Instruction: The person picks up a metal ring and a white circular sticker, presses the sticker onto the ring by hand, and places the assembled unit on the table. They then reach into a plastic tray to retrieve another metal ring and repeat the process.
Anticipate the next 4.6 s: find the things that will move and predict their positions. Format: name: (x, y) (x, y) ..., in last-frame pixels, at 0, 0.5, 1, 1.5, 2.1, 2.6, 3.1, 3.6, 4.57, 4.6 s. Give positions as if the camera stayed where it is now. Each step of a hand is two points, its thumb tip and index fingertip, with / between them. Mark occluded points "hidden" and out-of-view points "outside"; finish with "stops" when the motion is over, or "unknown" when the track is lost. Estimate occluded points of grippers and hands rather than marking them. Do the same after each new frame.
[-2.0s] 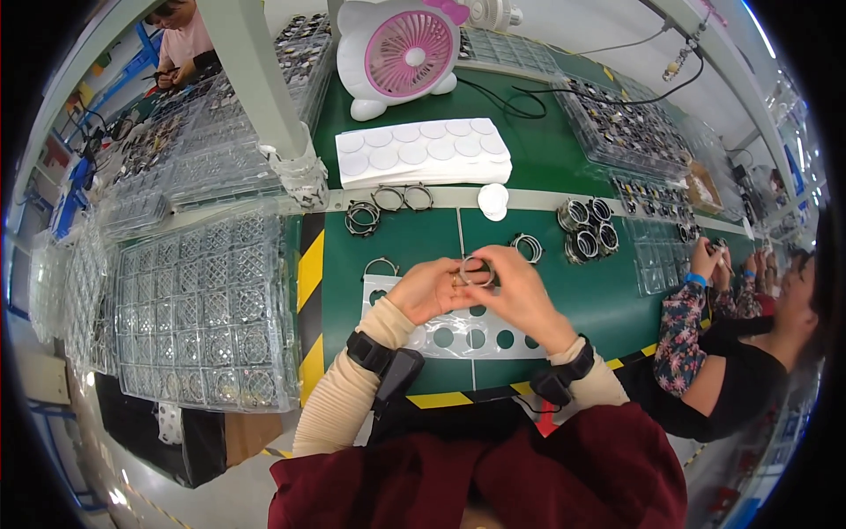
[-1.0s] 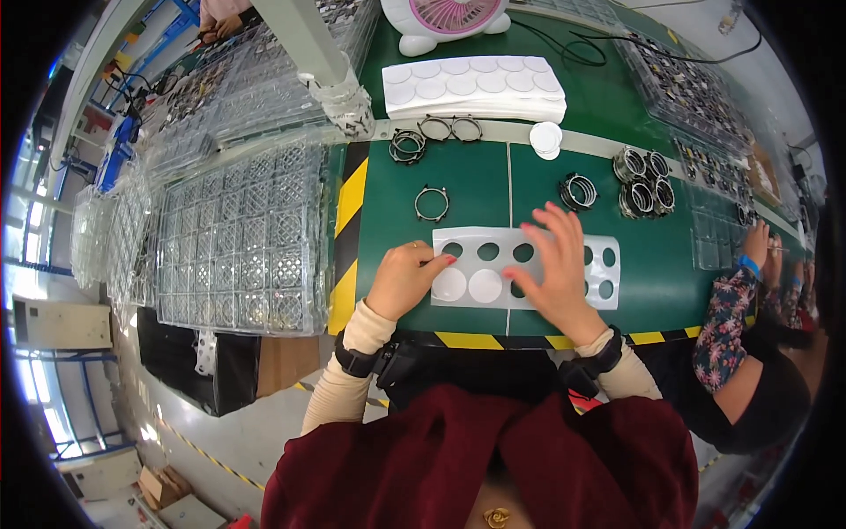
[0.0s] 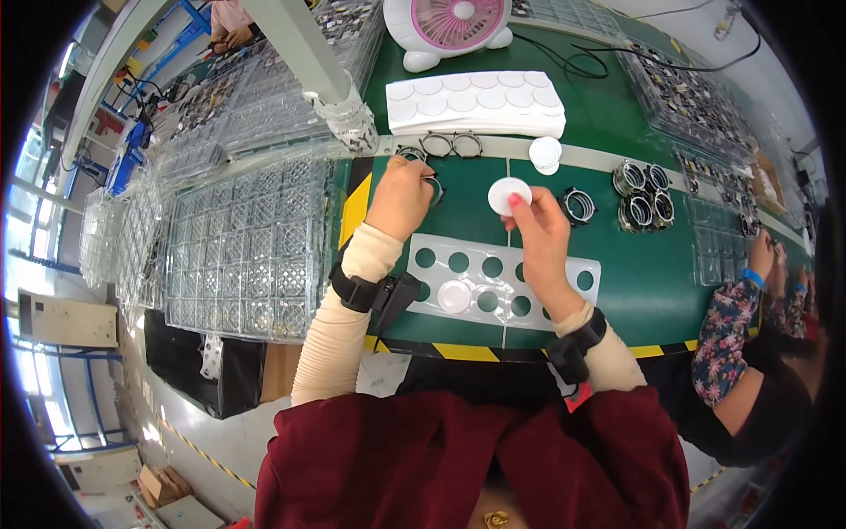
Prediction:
metal watch ring: (427, 190) (481, 206) (484, 218) (486, 217) (489, 223) (490, 227) (477, 218) (470, 209) (580, 206) (579, 206)
white circular sticker: (509, 197) (511, 193) (487, 214) (488, 216) (487, 226) (488, 230) (477, 220) (467, 217) hidden hidden
left hand: (424, 182)/(426, 172) (469, 192)/(493, 192) (464, 188)/(489, 200) (466, 188)/(490, 201) (470, 194)/(493, 206) (473, 196)/(493, 209) (463, 193)/(485, 205) (448, 192)/(461, 203) (460, 185)/(485, 195) (455, 186)/(479, 194)
right hand: (508, 206)/(504, 205) (518, 192)/(511, 193) (491, 209)/(498, 202) (489, 213)/(503, 203) (479, 209)/(482, 201) (480, 221)/(482, 206) (484, 230)/(485, 200) (488, 214)/(493, 209) (572, 226)/(590, 193) (554, 236)/(573, 200)

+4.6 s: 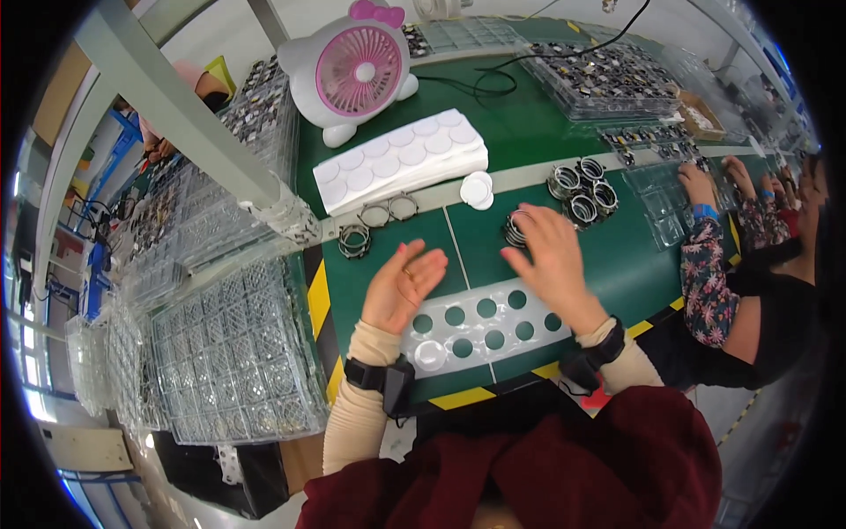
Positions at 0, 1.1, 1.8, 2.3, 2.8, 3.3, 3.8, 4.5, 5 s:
metal watch ring: (403, 206) (403, 206) (421, 273) (436, 269) (430, 254) (440, 264) stops
white circular sticker: (430, 354) (460, 344) (472, 331) (453, 238) (445, 244) (437, 259) (436, 261) stops
left hand: (400, 246)/(425, 246) (404, 277)/(395, 269) (417, 269)/(415, 262) (429, 258)/(436, 259) (401, 242)/(438, 236) (418, 247)/(443, 249) (418, 247)/(444, 250) (413, 253)/(436, 252) (416, 253)/(439, 255)
right hand: (506, 261)/(513, 221) (463, 350)/(460, 341) (462, 328)/(459, 318) (457, 235)/(454, 235) (453, 245)/(446, 243) (442, 258)/(452, 243) (442, 263)/(451, 250) (427, 265)/(426, 259) (429, 268)/(429, 259)

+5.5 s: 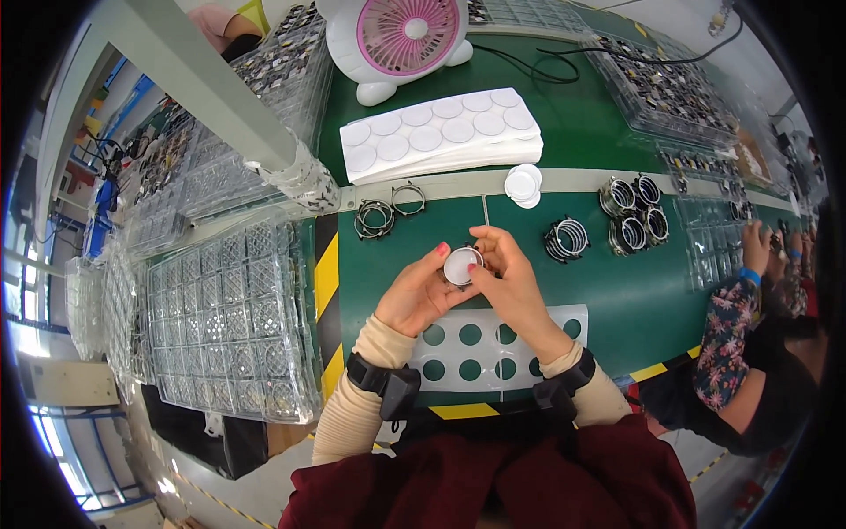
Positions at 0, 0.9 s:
metal watch ring: (463, 267) (461, 245)
white circular sticker: (461, 267) (523, 184)
right hand: (470, 272)/(469, 236) (536, 185)/(538, 165)

